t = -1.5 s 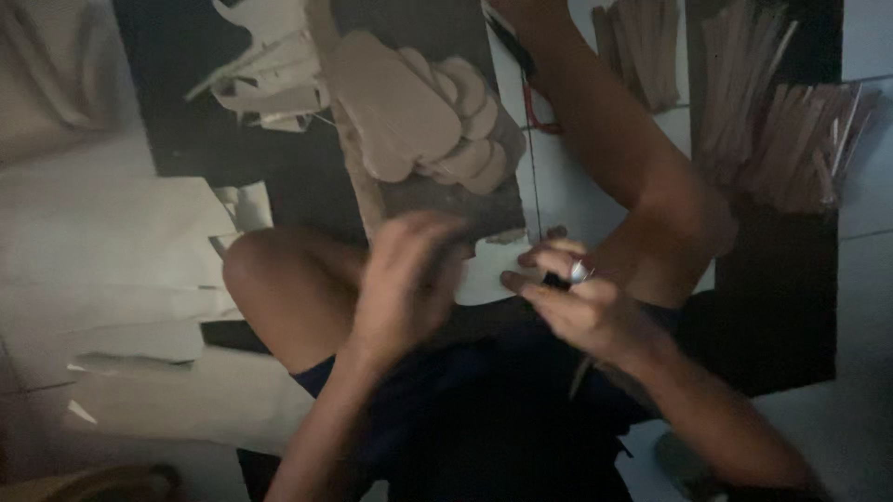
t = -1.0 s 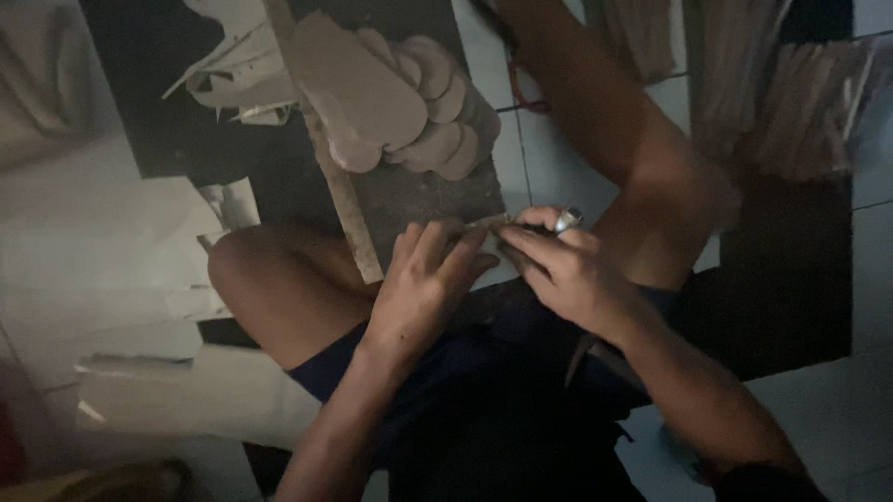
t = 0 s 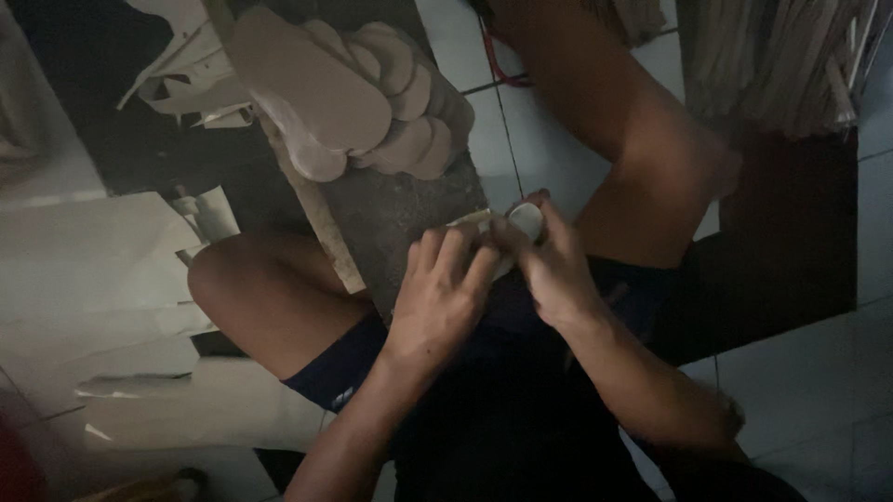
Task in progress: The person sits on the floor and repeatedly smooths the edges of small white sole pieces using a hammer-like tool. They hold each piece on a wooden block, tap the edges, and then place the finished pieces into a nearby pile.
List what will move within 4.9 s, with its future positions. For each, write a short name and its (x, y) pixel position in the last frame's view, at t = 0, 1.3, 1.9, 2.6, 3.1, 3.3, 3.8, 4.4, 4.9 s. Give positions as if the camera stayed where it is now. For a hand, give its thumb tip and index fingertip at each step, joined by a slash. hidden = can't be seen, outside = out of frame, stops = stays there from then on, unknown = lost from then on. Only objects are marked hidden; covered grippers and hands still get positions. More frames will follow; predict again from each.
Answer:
small white sole piece: (502, 243) (506, 260) (516, 258) (505, 263) (509, 266) stops
left hand: (479, 269)/(490, 243) (478, 301)/(485, 263) (482, 314)/(483, 264) (480, 264)/(476, 233) (483, 267)/(467, 242) (484, 267)/(467, 241) (486, 265)/(467, 242) (484, 264)/(470, 232) (484, 262)/(471, 235)
right hand: (500, 220)/(505, 223) (501, 240)/(508, 232) (513, 237)/(518, 225) (511, 245)/(506, 235) (501, 244)/(502, 244) (501, 246)/(505, 248) (509, 251)/(508, 246) (505, 253)/(503, 247) (500, 234)/(504, 240)

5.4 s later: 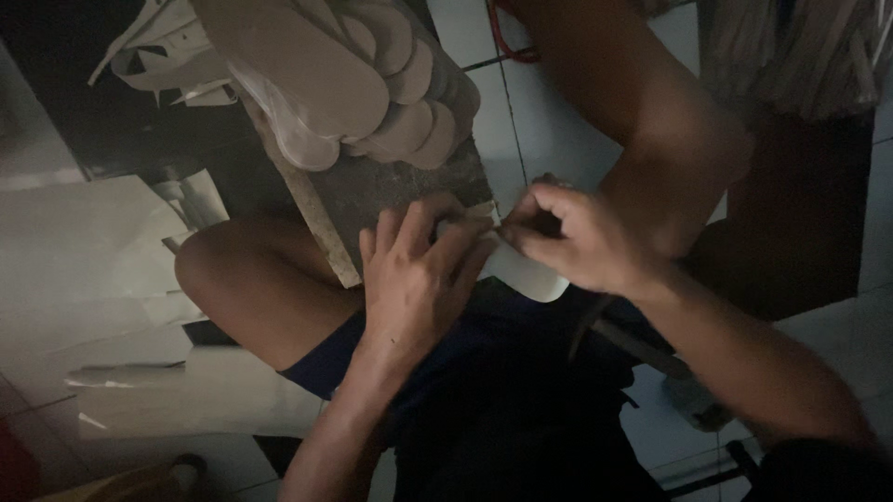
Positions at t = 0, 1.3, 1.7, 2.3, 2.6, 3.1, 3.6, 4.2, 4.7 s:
small white sole piece: (516, 265) (514, 273) (510, 274) (506, 279) (507, 281) (507, 282) (502, 284) (495, 286) (493, 285)
left hand: (486, 249)/(481, 228) (484, 254)/(478, 238) (484, 253)/(479, 237) (489, 258)/(479, 243) (490, 259)/(475, 246) stops

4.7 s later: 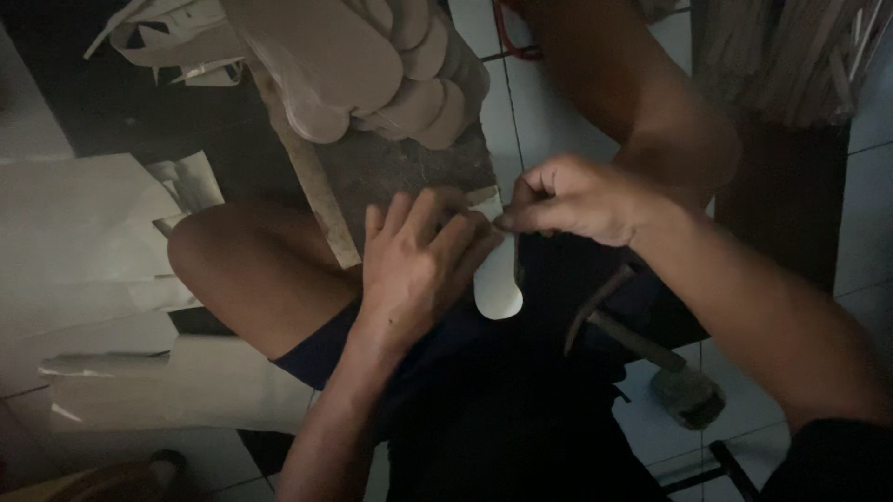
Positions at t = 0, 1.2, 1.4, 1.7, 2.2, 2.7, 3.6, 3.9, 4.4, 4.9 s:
small white sole piece: (497, 268) (488, 272) (486, 271) (485, 271) (482, 272) (479, 268) (484, 259) stops
metal cobbler's hammer: (604, 323) (604, 323) (604, 323) (604, 323) (604, 323) (604, 323) (604, 323) (604, 323) (604, 312) (573, 261)
left hand: (492, 240)/(477, 227) (490, 243)/(479, 227) (494, 244)/(476, 226) (490, 242)/(476, 229) (491, 245)/(476, 231) (482, 246)/(482, 232) (472, 262)/(485, 241) (469, 259)/(482, 241) (464, 261)/(461, 250) (465, 256)/(458, 249)
right hand: (505, 226)/(511, 228) (512, 232)/(516, 232) (513, 232)/(520, 229) (514, 232)/(520, 228) (509, 233)/(524, 234) (504, 232)/(523, 234) (504, 228)/(521, 226) (494, 231)/(516, 228) (606, 333)/(614, 304) (549, 279)/(564, 284)

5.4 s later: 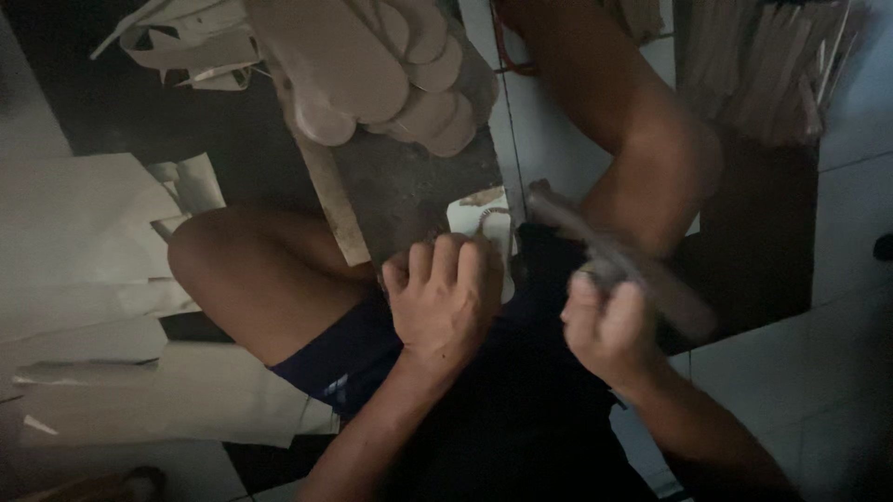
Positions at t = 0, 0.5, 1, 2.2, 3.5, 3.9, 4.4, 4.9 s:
small white sole piece: (500, 257) (499, 259) (499, 256) (494, 252) (504, 256) (507, 258) (508, 252) (523, 240)
metal cobbler's hammer: (611, 269) (606, 258) (568, 238) (558, 245) hidden hidden hidden hidden
left hand: (477, 264)/(469, 254) (480, 256)/(469, 250) (480, 253)/(469, 245) (484, 262)/(466, 248) (499, 264)/(500, 231) (490, 271)/(503, 246) (488, 272)/(506, 249) (494, 264)/(515, 243)
right hand: (575, 269)/(587, 281) (578, 264)/(583, 246) (548, 248)/(553, 236) (536, 259)/(549, 249) (512, 220)/(507, 226) (509, 213)/(507, 225) (511, 207)/(510, 220) (535, 197)/(523, 202)

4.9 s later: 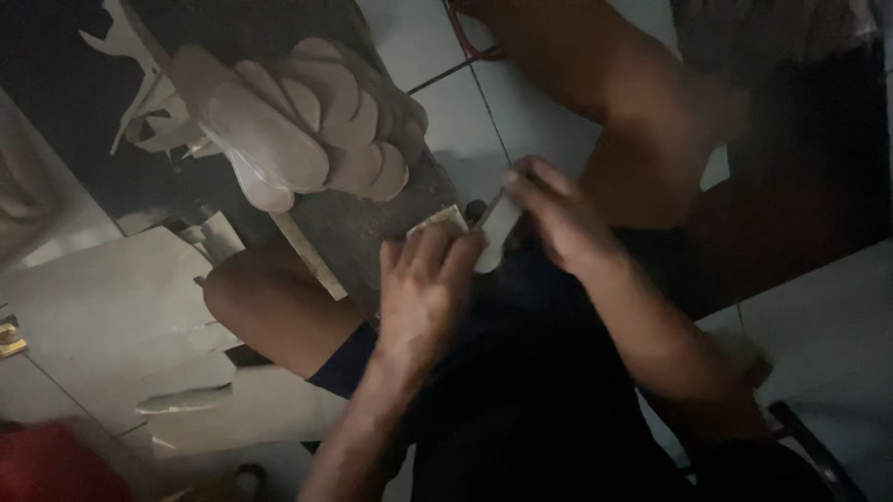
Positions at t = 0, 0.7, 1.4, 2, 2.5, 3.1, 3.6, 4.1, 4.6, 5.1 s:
small white sole piece: (497, 227) (456, 252) (458, 251) (466, 251) (469, 254) stops
left hand: (464, 259)/(478, 236) (404, 266)/(426, 245) (436, 256)/(429, 229) (444, 253)/(437, 235) stops
right hand: (508, 178)/(500, 185) (464, 231)/(478, 201) (472, 233)/(482, 228) (475, 235)/(481, 230) (473, 234)/(479, 230) (472, 233)/(483, 233) (470, 233)/(480, 233) (473, 231)/(480, 230) (471, 228)/(474, 227) (463, 231)/(474, 230)

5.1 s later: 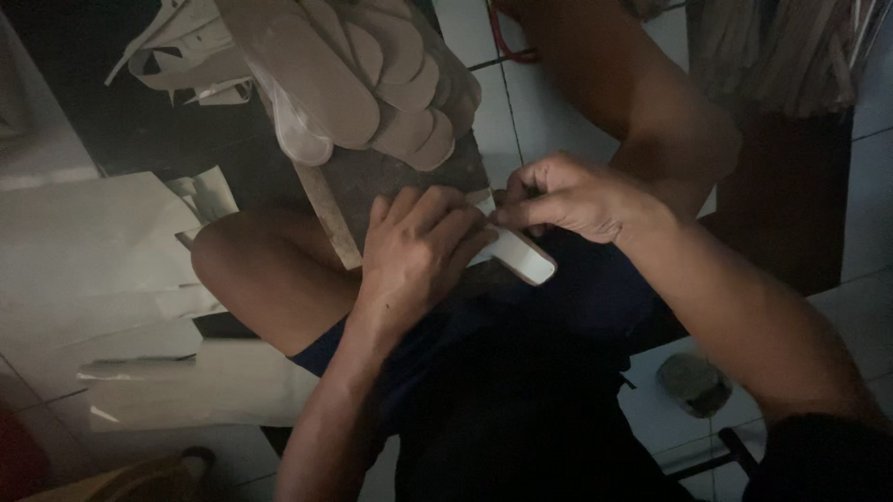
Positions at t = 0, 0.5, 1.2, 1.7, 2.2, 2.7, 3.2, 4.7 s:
small white sole piece: (508, 247) (509, 248) (505, 253) (502, 252) (496, 258) (493, 259) (492, 259) (483, 262)
right hand: (497, 220)/(506, 220) (507, 224)/(508, 221) (497, 222)/(506, 222) (496, 226)/(503, 222) (495, 227)/(505, 225) (499, 227)/(507, 227) (500, 228)/(511, 230) (514, 234)/(515, 227)

